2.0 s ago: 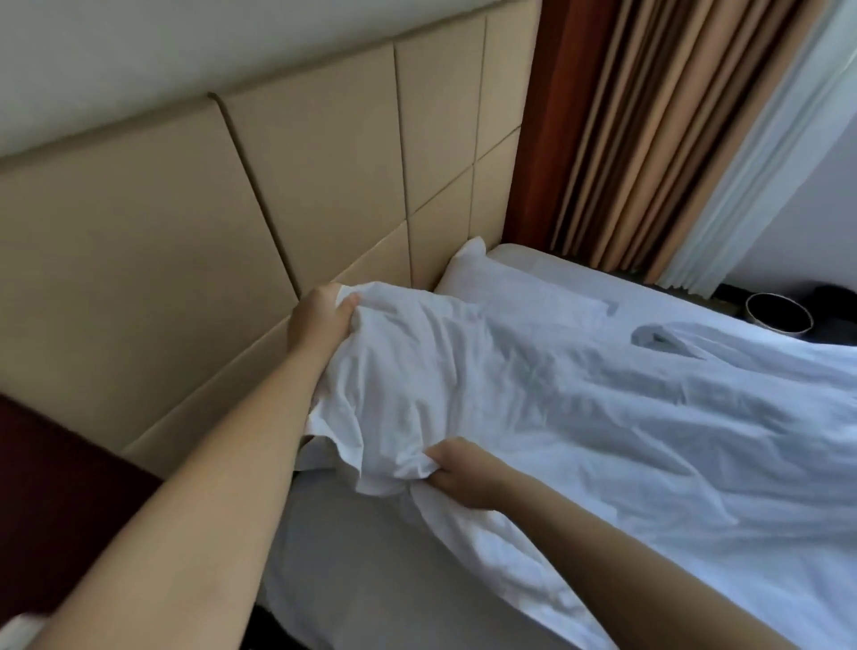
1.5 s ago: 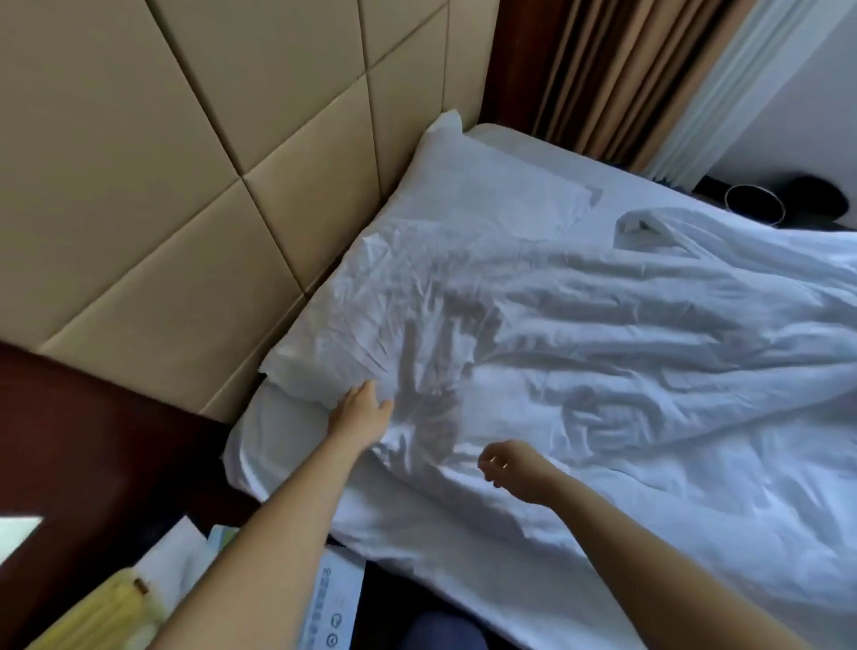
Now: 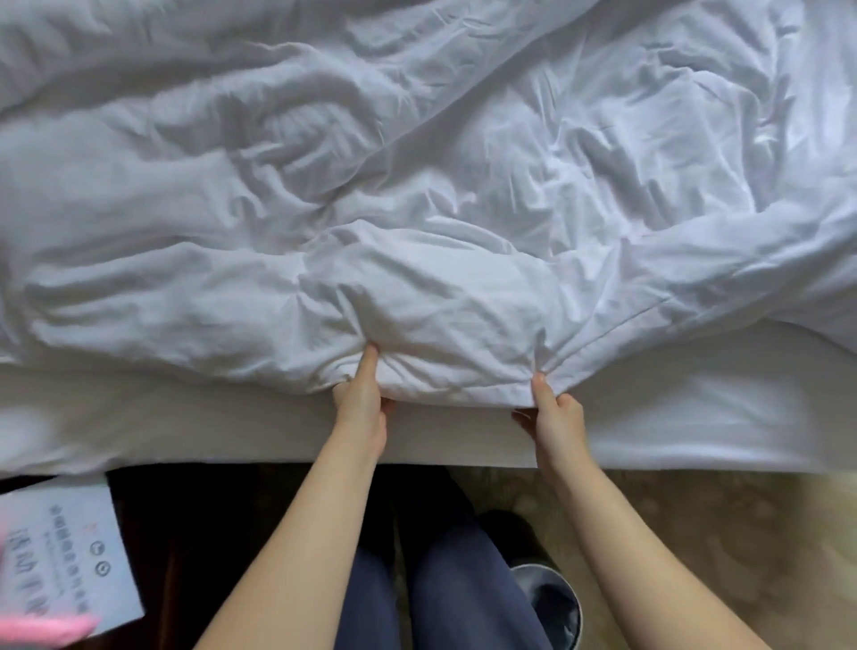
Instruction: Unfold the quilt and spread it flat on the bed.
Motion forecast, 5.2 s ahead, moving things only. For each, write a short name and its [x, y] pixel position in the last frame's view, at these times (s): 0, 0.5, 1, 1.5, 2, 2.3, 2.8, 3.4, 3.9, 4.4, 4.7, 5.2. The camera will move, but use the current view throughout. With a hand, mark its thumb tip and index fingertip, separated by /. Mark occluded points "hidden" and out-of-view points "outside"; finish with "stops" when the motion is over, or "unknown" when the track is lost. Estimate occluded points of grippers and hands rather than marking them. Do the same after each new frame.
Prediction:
white quilt: [442, 188] [456, 213] [472, 266] [457, 353] [427, 384] [401, 378] [370, 292] [48, 172] outside outside outside [4, 235]
left hand: [375, 342]/[363, 344] [355, 414]/[344, 426] [353, 455]/[339, 464] [328, 513]/[318, 519] [319, 554]/[307, 562] [313, 496]/[306, 526] [293, 435]/[297, 426] outside outside outside outside outside
right hand: [535, 375]/[522, 389] [558, 350]/[564, 351] [598, 427]/[589, 434] [589, 517]/[583, 513] [534, 572]/[522, 576] [448, 530]/[441, 560] [344, 410]/[353, 422] [29, 296]/[9, 271] outside outside outside outside

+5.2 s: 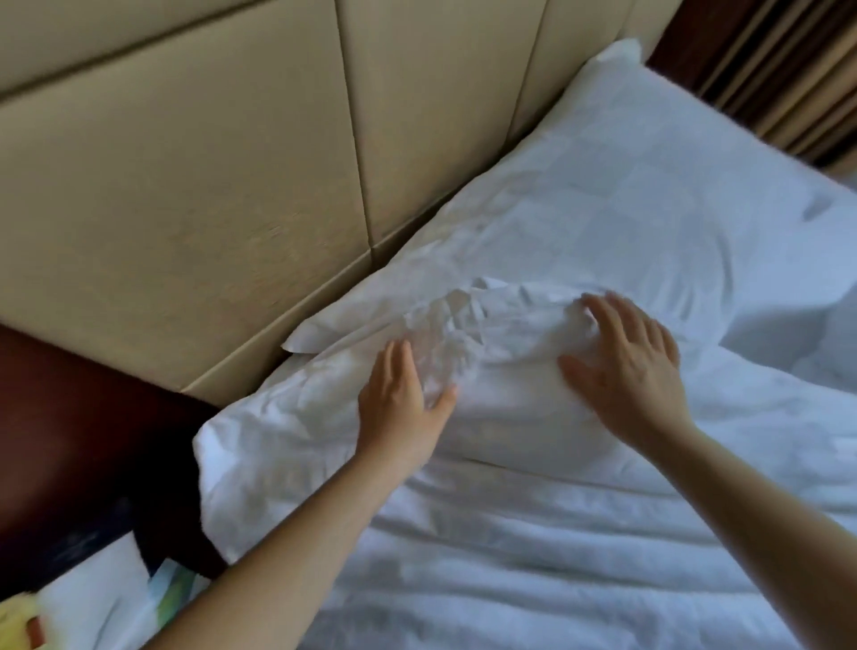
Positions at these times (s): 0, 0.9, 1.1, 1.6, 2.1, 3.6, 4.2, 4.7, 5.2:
white quilt: [562, 496] [719, 614] outside outside outside outside outside [767, 292] [675, 233]
left hand: [453, 376]/[400, 328] [638, 487]/[581, 474] [683, 533]/[623, 529] [695, 649]/[631, 648] [787, 591]/[704, 606] outside outside/[803, 362] [596, 104]/[582, 133] [480, 118]/[469, 142]
right hand: [566, 358]/[585, 305] [702, 503]/[673, 500] [729, 533]/[710, 531] [641, 548]/[675, 523] outside/[820, 592] outside outside outside [650, 78]/[675, 66]

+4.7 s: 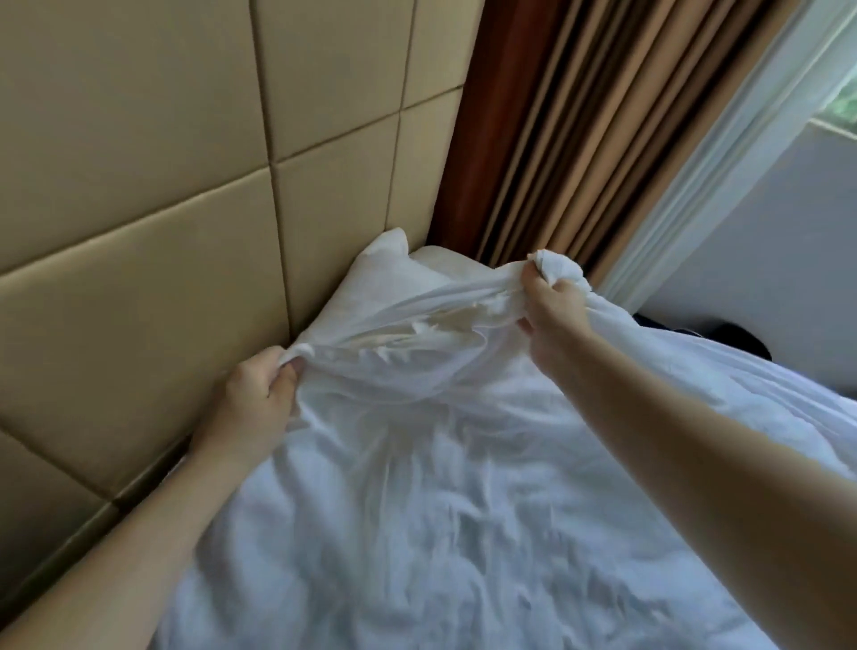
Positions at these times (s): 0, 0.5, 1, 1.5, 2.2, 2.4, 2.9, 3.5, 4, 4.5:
white quilt: [509, 482] [434, 433] [415, 440] [398, 522] outside outside outside outside outside [458, 591]
left hand: [303, 353]/[284, 393] [226, 339]/[225, 356] [217, 431]/[207, 465] outside outside outside outside outside outside outside
right hand: [528, 259]/[521, 278] [380, 293]/[406, 273] [282, 390]/[288, 356] [229, 600]/[252, 513] outside/[135, 627] outside outside/[106, 541] outside outside outside

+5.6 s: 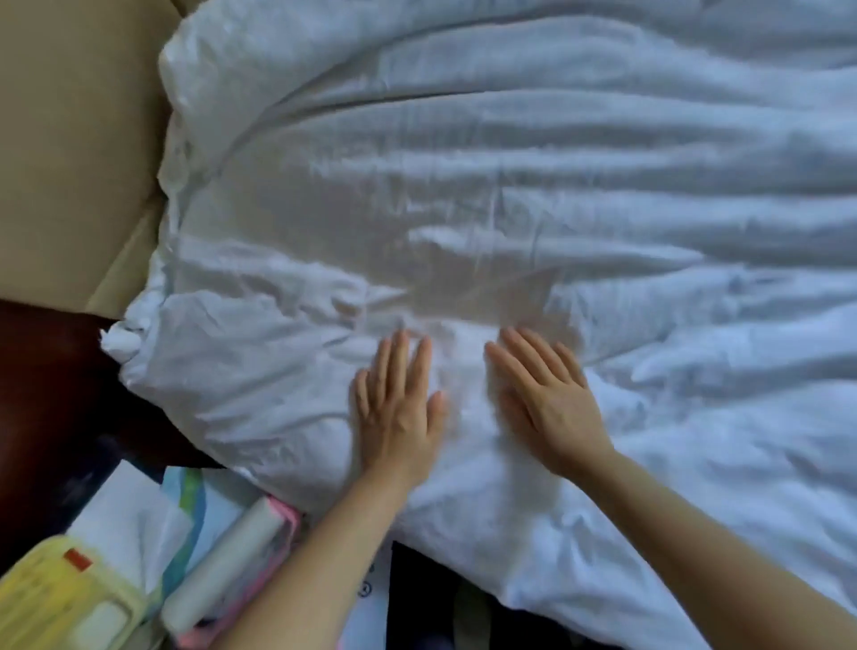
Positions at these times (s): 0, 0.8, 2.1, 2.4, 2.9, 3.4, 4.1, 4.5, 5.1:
white quilt: [562, 281] [808, 453] outside outside outside outside outside outside outside
left hand: [439, 391]/[422, 346] outside/[674, 584] outside outside outside outside outside outside outside
right hand: [506, 384]/[494, 346] outside outside outside outside outside outside outside outside

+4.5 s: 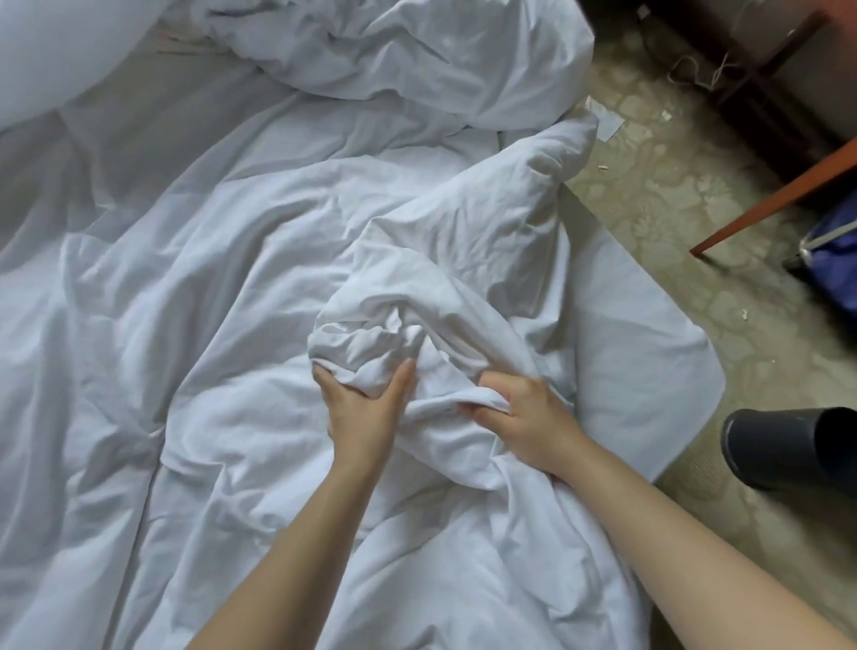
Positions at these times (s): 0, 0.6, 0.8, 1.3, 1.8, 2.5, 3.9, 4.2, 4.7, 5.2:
white quilt: [295, 308] [574, 261] [653, 273] [687, 280] [651, 235] [795, 246] [484, 440] [524, 526] [208, 383] [208, 383]
left hand: [414, 360]/[333, 339] [772, 257]/[668, 223] outside/[779, 301] [790, 296]/[757, 284] [692, 298]/[644, 286] [706, 304]/[665, 287] [555, 606]/[552, 609] outside [735, 586]/[724, 599] outside
right hand: [466, 407]/[495, 415] [793, 304]/[776, 340] [845, 393]/[832, 408] [837, 348]/[821, 350] [743, 296]/[748, 279] [842, 292]/outside [693, 488]/[703, 503] [694, 516]/[702, 528] [799, 467]/[821, 482] outside

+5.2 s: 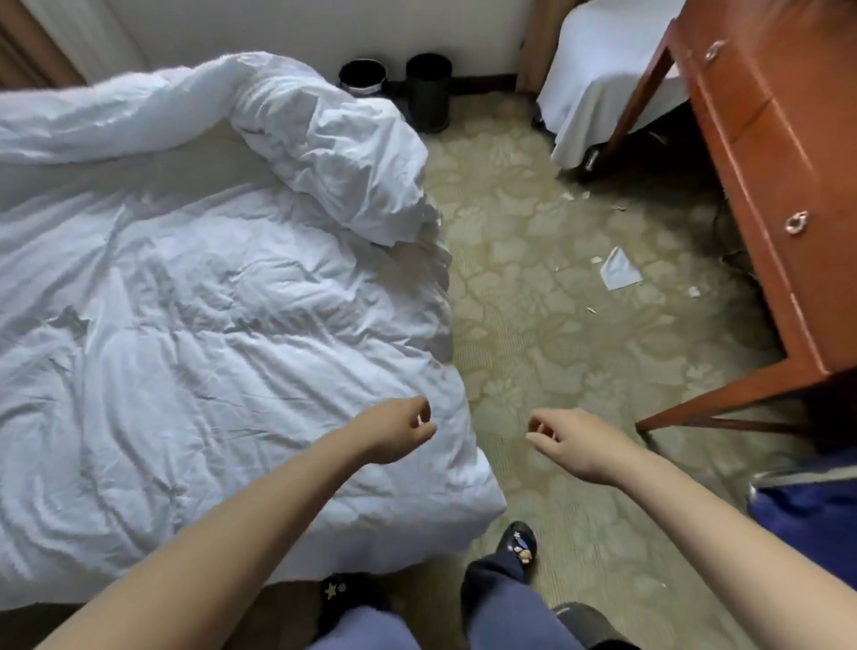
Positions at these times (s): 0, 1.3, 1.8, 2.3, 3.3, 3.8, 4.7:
white quilt: [214, 322] [214, 322] [214, 322] [214, 322] [279, 68] outside outside
left hand: [434, 421]/[424, 422] [471, 63]/[456, 77] [432, 79]/[414, 90] [401, 122]/[355, 119] outside outside outside/[437, 5]
right hand: [525, 433]/[532, 441] [534, 54]/[532, 72] [491, 50]/[492, 62] [433, 75]/[436, 77] [373, 5]/[387, 42] outside outside

